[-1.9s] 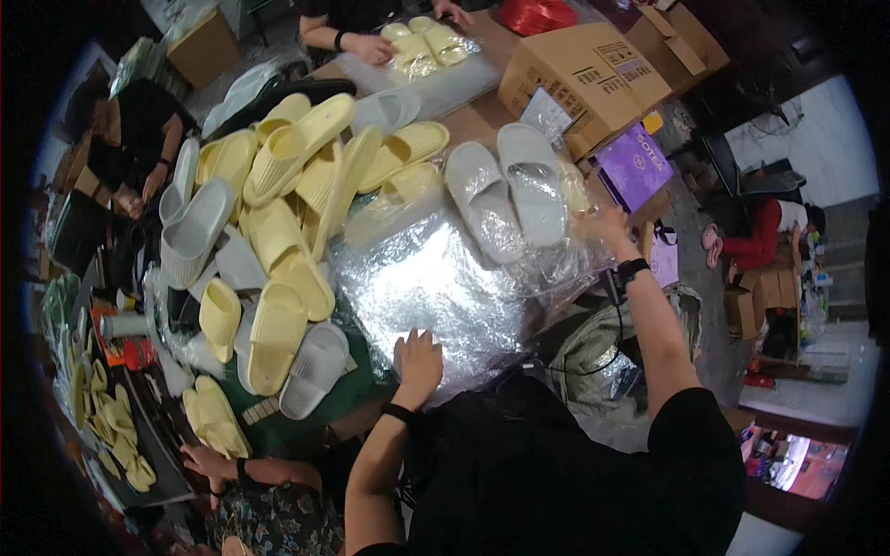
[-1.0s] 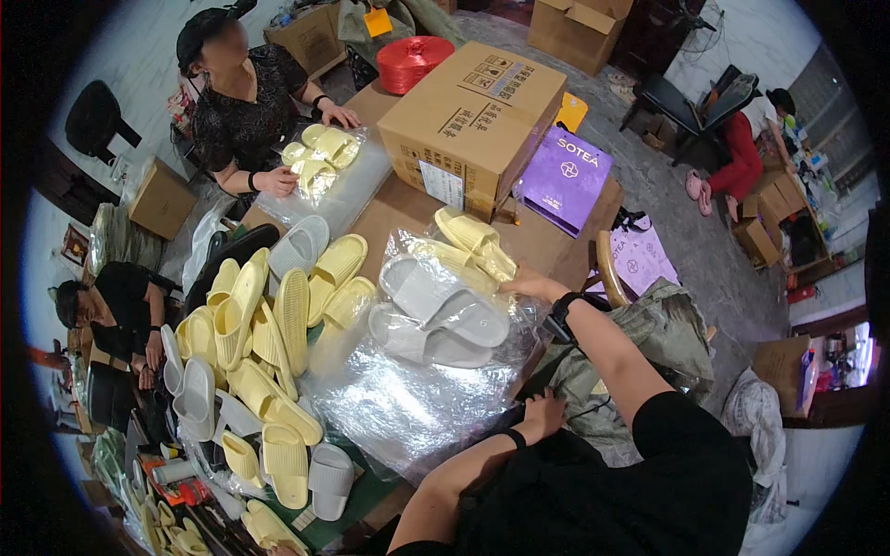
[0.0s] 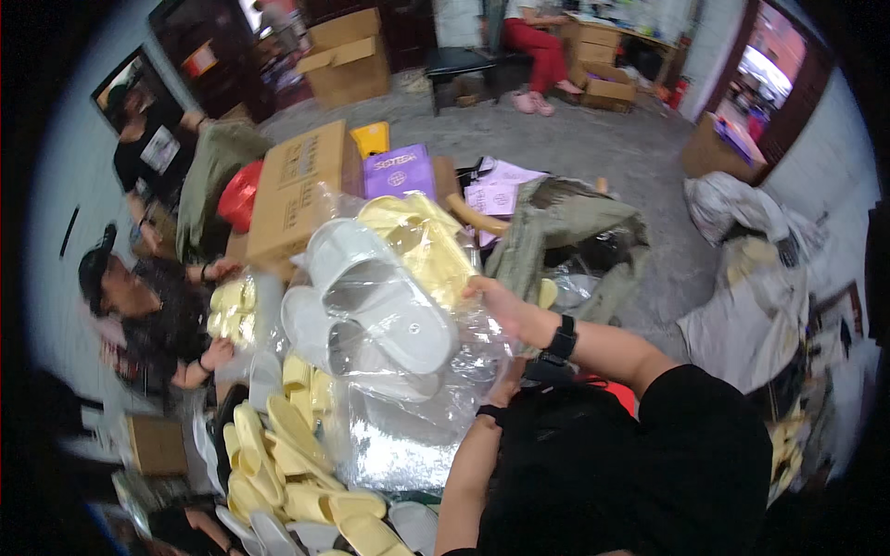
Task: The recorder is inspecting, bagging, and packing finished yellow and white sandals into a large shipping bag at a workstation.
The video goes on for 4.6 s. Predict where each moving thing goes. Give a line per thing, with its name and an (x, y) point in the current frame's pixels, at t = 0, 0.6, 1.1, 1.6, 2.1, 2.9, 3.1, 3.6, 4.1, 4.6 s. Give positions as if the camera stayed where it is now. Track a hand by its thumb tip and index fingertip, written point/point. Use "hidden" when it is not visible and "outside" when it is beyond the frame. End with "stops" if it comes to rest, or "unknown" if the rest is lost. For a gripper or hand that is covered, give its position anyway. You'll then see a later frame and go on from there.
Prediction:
bagged white and yellow sandals bundle: (389, 289) (616, 292) (514, 308) (554, 300) (534, 297) stops
bagged pair of white sandals: hidden (424, 319) (424, 319) (424, 319) (424, 319) (424, 319) (424, 319) (416, 320) (379, 330) (381, 329)
green woven sack with sandals: (570, 250) (579, 262) (539, 281) (596, 285) (547, 279) (556, 269) (559, 269) (558, 263) (540, 282) (550, 271)
left hand: (526, 360)/(524, 350) (517, 330)/(523, 329) (456, 353)/(475, 358) (498, 341)/(506, 345) (494, 362)/(490, 370) (508, 322)/(497, 326) (511, 315)/(500, 317) (506, 330)/(497, 328) (494, 357)/(494, 362) (494, 378)/(497, 390)
right hand: (464, 287)/(452, 297) (602, 306)/(588, 304) (491, 343)/(495, 348) (523, 338)/(527, 338) (451, 280)/(460, 277) (462, 274)/(465, 263) (463, 282)/(459, 278) (418, 316)/(419, 310) (391, 315)/(391, 297) (408, 309)/(412, 307)

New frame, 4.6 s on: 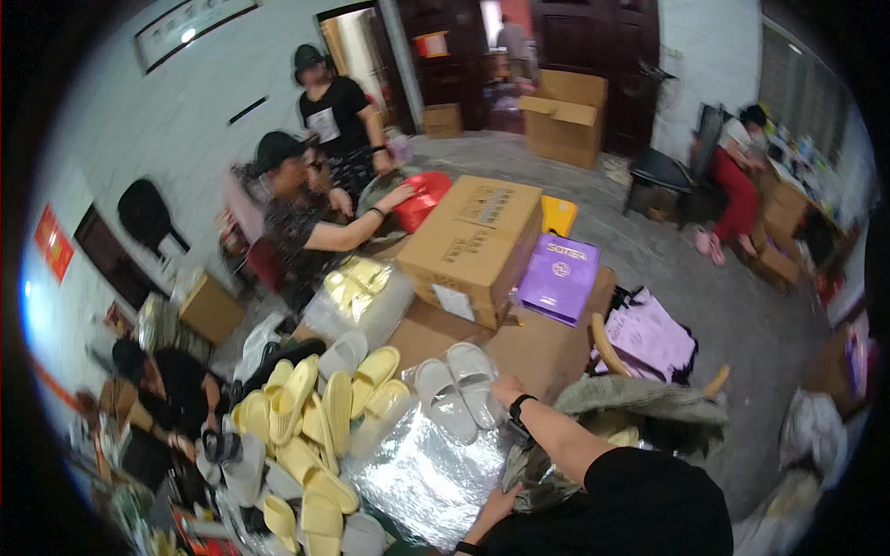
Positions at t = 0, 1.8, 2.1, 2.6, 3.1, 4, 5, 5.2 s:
bagged pair of white sandals: (460, 389) (629, 445) (629, 445) hidden hidden hidden hidden hidden
green woven sack with sandals: (626, 424) (665, 465) (704, 513) (716, 500) (743, 504) (783, 501) (795, 498) (804, 501)
left hand: (520, 483)/(515, 493) (545, 507)/(545, 500) (552, 510)/(552, 504) outside (645, 492)/(628, 521) (751, 453)/(740, 470) (755, 479)/(748, 487) (738, 484)/(736, 463)
right hand: (493, 385)/(498, 385) (668, 487)/(657, 489) (685, 511)/(680, 512) (631, 524)/(619, 518) (672, 515)/(677, 502) (739, 547)/(742, 545) (689, 554)/(690, 550) (712, 541)/(712, 531)

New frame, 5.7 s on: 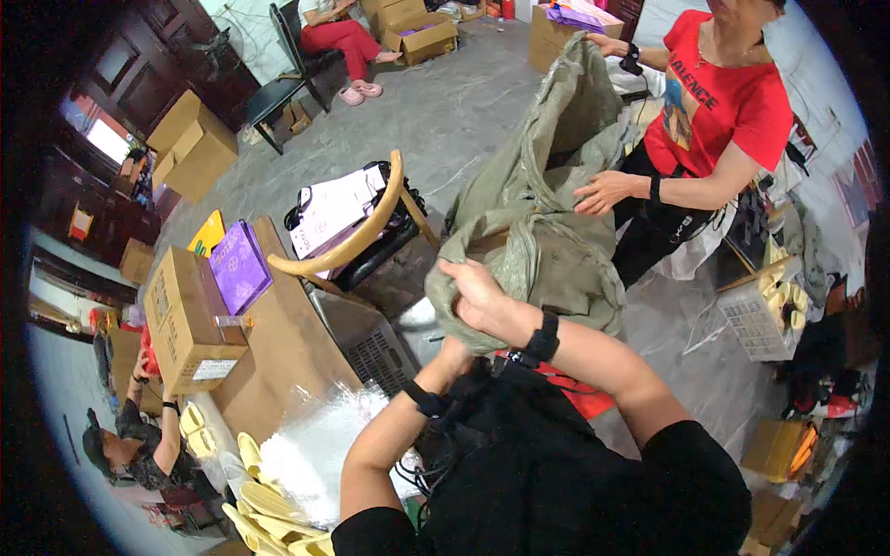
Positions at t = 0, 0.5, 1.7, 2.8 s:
green woven sack with orange tag: (535, 271) (377, 300) (274, 202) (331, 214)
left hand: (486, 313)/(490, 298) (291, 311)/(313, 295) (260, 278)/(255, 283) (278, 277)/(289, 276)
right hand: (444, 257)/(440, 256) (465, 340)/(450, 300) (414, 119)/(410, 115) (452, 172)/(453, 180)

